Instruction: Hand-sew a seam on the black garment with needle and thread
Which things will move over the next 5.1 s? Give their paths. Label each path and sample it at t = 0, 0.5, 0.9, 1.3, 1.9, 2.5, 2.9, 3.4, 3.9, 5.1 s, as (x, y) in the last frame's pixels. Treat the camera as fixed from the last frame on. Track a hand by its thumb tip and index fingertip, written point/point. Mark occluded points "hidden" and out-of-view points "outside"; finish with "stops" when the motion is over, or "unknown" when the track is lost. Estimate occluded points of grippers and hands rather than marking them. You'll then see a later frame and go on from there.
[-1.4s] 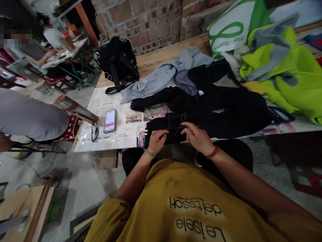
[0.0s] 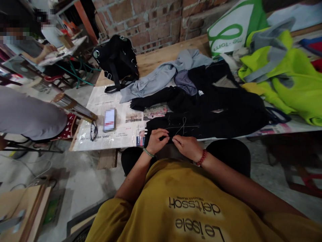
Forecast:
left hand: (169, 137)/(169, 138) (168, 137)/(169, 137) (168, 137)/(169, 137) (168, 137)/(169, 137) (168, 137)/(168, 137) (167, 136)/(168, 136) (168, 137)/(168, 136) (166, 134)/(167, 131) (165, 133)/(166, 133) (168, 137)/(169, 137)

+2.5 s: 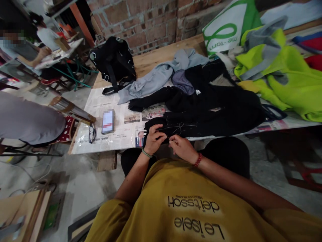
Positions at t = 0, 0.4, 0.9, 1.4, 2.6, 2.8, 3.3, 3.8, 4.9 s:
needle with white thread: (172, 132) (171, 133) (172, 133) (170, 134) (170, 133) (170, 133) (169, 137) (168, 136) (165, 130)
right hand: (170, 141)/(168, 142) (169, 139)/(169, 144) (170, 139)/(169, 144) (170, 140)/(169, 144) (169, 137)/(169, 142) (168, 136)/(167, 140) (170, 142)/(170, 145) (169, 139)/(169, 144) (165, 131)/(165, 134)

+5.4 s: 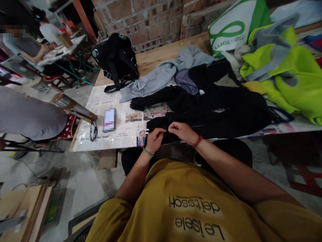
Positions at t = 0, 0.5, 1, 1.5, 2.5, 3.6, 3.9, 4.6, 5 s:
needle with white thread: (168, 130) (168, 130) (168, 129) (168, 130) (170, 129) (170, 129) (170, 125) (167, 128) (176, 117)
left hand: (162, 133)/(166, 132) (166, 135)/(168, 134) (167, 135)/(169, 135) (168, 137)/(170, 137) (171, 141)/(173, 141) (170, 137)/(172, 139) (169, 140)/(172, 139) (166, 139)/(166, 138) (167, 139)/(166, 139)
right hand: (169, 130)/(169, 131) (169, 129)/(169, 130) (169, 129)/(169, 130) (169, 131)/(169, 131) (171, 127)/(171, 128) (171, 127)/(171, 128) (172, 121)/(172, 123) (172, 130)/(166, 132) (182, 109)/(178, 109)

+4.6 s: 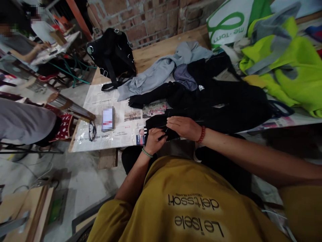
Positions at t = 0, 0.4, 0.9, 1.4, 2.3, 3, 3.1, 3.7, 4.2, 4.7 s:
black garment: (210, 109) (213, 109) (210, 120) (211, 109) (212, 108) (212, 108) (212, 108) (213, 107) (204, 106) (212, 96)
needle with white thread: (167, 125) (175, 114) (181, 109) (182, 123) (189, 117) (189, 119) (188, 119) (189, 118) (205, 95) (225, 76)
left hand: (166, 136)/(166, 136) (167, 136)/(166, 136) (167, 136)/(166, 136) (168, 137)/(167, 137) (156, 138)/(157, 134) (148, 144)/(149, 142) (148, 143)/(149, 141) (147, 138)/(150, 138) (142, 124)/(145, 124) (139, 84)/(142, 83)
right hand: (172, 127)/(166, 129) (182, 105)/(177, 105) (189, 99)/(184, 102) (187, 120)/(183, 119) (194, 117)/(190, 116) (193, 118)/(189, 116) (193, 118)/(189, 116) (194, 117)/(190, 116) (209, 98)/(204, 96) (234, 65)/(225, 64)

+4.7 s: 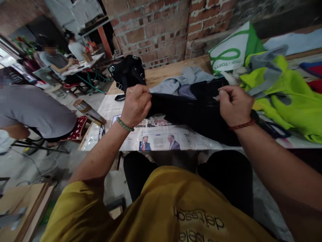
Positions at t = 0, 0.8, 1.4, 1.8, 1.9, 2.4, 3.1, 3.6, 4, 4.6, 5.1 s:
black garment: (207, 111) (210, 119) (211, 118) (211, 118) (211, 118) (211, 118) (211, 118) (211, 118) (211, 118) stops
needle with white thread: (217, 96) (196, 128) (197, 128) (197, 127) (197, 126) (197, 127) stops
left hand: (148, 97)/(150, 96) (149, 142)/(153, 136) (214, 162)/(217, 143) (224, 177)/(222, 151) (218, 168)/(214, 146) (220, 173)/(221, 153) (221, 180)/(222, 153) (217, 176)/(223, 162) (173, 138)/(170, 129) (172, 144)/(171, 136) (169, 144)/(169, 139)
right hand: (223, 88)/(217, 87) (200, 128)/(198, 127) (200, 126)/(198, 126) (201, 125)/(198, 125) stops

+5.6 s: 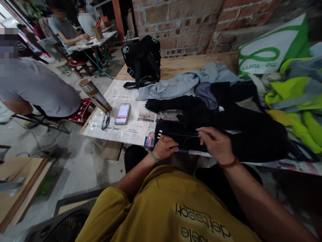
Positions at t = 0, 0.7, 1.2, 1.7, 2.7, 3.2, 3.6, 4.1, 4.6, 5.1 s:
needle with white thread: (195, 134) (184, 139) (184, 142) (181, 142) (179, 139) stops
right hand: (201, 132)/(196, 130) (188, 142)/(182, 142) (188, 144)/(183, 145) (186, 143)/(179, 144) (179, 138)/(181, 144) (180, 136)/(183, 143) (179, 138)/(183, 144) (179, 137)/(182, 143) (179, 137)/(182, 144) (178, 139)/(183, 144)

